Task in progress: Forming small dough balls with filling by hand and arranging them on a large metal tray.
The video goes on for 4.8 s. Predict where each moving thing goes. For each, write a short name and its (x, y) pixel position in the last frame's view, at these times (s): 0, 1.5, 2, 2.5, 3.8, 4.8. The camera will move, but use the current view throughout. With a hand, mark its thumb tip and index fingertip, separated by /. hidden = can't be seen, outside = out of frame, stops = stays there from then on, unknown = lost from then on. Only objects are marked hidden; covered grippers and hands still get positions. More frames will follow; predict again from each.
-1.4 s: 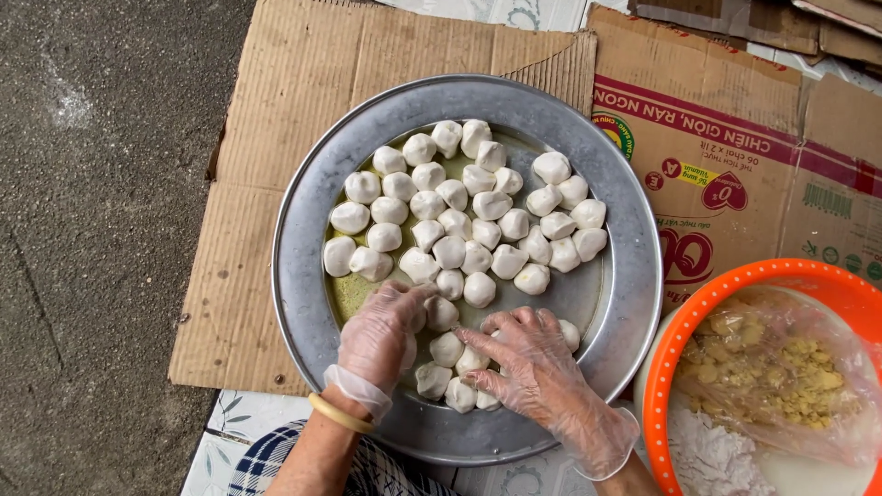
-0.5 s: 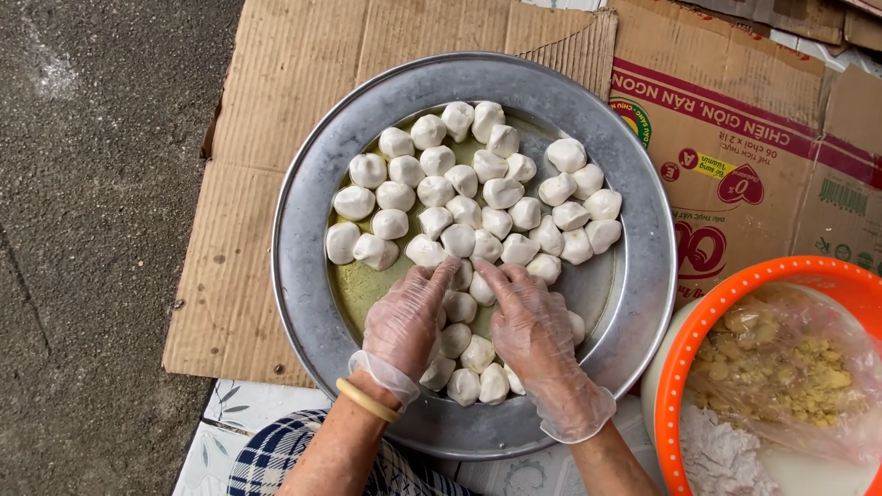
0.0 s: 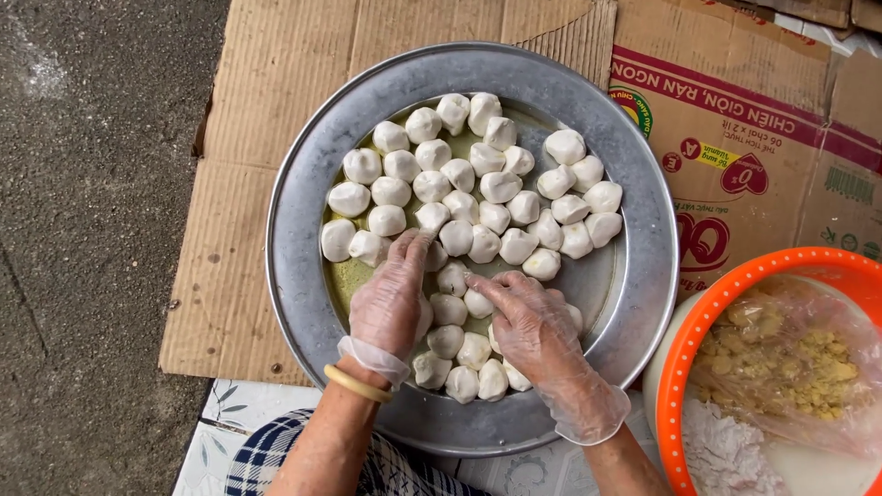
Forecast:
left hand: (408, 275)/(434, 235) (501, 311)/(493, 270) (501, 321)/(487, 290) (502, 323)/(489, 282) (509, 328)/(500, 274) (495, 308)/(487, 277)
right hand: (502, 313)/(463, 282) (534, 321)/(533, 284) (472, 271)/(469, 218) (459, 249)/(463, 220) (529, 264)/(525, 222) (502, 268)/(492, 249)

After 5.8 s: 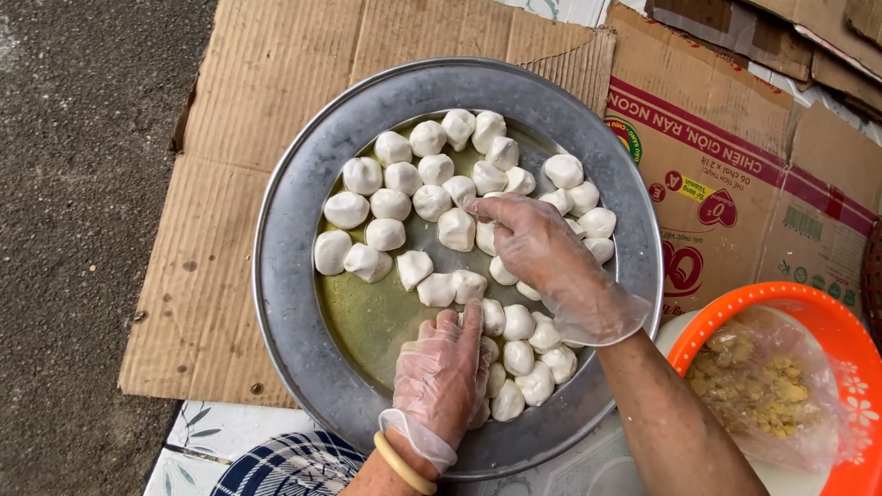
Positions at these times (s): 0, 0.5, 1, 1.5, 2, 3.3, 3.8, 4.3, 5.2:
white dough ball: (456, 230) (436, 250) (436, 250) (436, 250) (436, 250) hidden hidden hidden hidden
left hand: (480, 352)/(471, 300) (477, 350)/(472, 303) (474, 349)/(472, 305) (475, 352)/(474, 305) (481, 349)/(478, 308) (467, 304)/(455, 264) (498, 324)/(485, 273) (504, 324)/(495, 278) (508, 325)/(497, 280)
right hand: (503, 233)/(471, 209) (490, 241)/(459, 229) (509, 278)/(508, 258) (476, 269)/(460, 246) (527, 302)/(517, 269) (467, 317)/(455, 289) (502, 323)/(497, 284) (568, 261)/(548, 225) (599, 246)/(580, 214)

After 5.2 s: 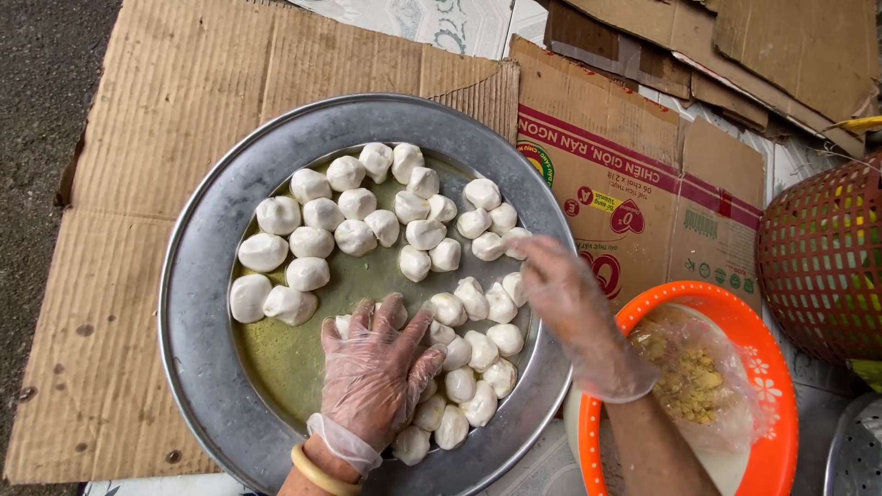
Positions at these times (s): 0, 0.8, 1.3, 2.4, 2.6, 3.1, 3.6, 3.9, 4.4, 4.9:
white dough ball: (481, 193) (481, 193) (481, 193) (484, 189) (487, 192) (499, 207) (509, 221) stops
right hand: (522, 270)/(502, 240) (476, 300)/(469, 272) (486, 284)/(481, 247) (442, 269)/(456, 235) (454, 268)/(469, 238) (467, 248)/(471, 217) (416, 237)/(444, 172) (406, 227)/(406, 173) (400, 283)/(399, 212) (418, 219)/(429, 206)

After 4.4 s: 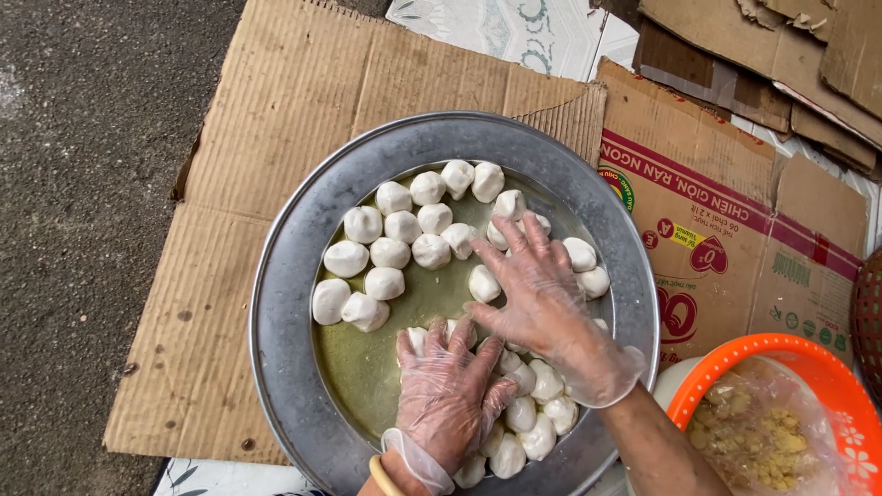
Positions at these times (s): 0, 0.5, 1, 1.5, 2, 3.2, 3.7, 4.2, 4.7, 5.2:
right hand: (472, 307)/(477, 237) (496, 246)/(508, 235) (447, 198)/(422, 189) (429, 232)/(421, 205) (460, 254)/(439, 222) (394, 228)/(347, 220) (444, 255)/(431, 191) (425, 249)/(383, 210) (396, 253)/(393, 184) (371, 244)/(339, 221)

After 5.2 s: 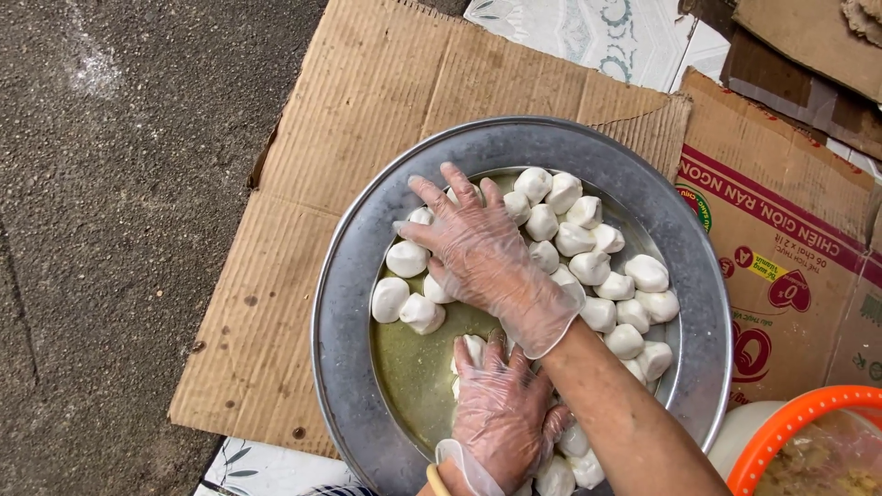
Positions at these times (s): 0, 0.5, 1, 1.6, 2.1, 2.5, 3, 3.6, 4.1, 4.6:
left hand: (572, 409)/(558, 360) (574, 407)/(555, 364) (540, 401)/(541, 364) (557, 428)/(579, 405) outside outside outside outside outside outside
right hand: (440, 253)/(412, 227) (468, 250)/(453, 224) outside outside outside outside outside outside outside outside

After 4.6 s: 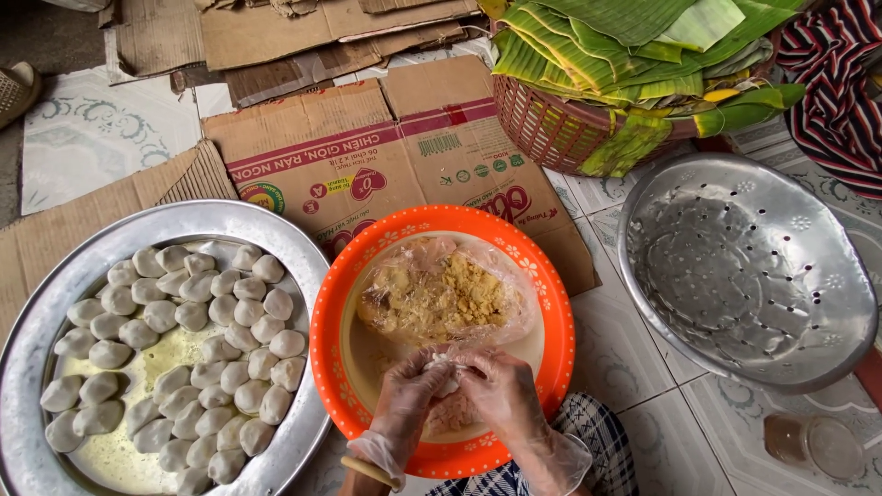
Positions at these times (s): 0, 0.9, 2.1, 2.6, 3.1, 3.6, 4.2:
piece of white dough: (441, 369) (441, 367) (437, 368) (431, 354) (429, 352) (421, 347) (418, 357)
pinch of yellow filling: hidden hidden hidden (469, 282) (459, 319) (428, 350) (420, 353)
left hand: (447, 370)/(447, 353) (438, 366)/(441, 348) (442, 368)/(440, 344) (433, 360)/(430, 336) (424, 352)/(427, 331) (417, 349)/(421, 332) (404, 344)/(415, 331)
right hand: (457, 375)/(456, 357) (455, 374)/(462, 358) (472, 294)/(456, 253) (472, 289)/(465, 269) (460, 332)/(458, 307) (438, 359)/(428, 344) (440, 349)/(439, 338)

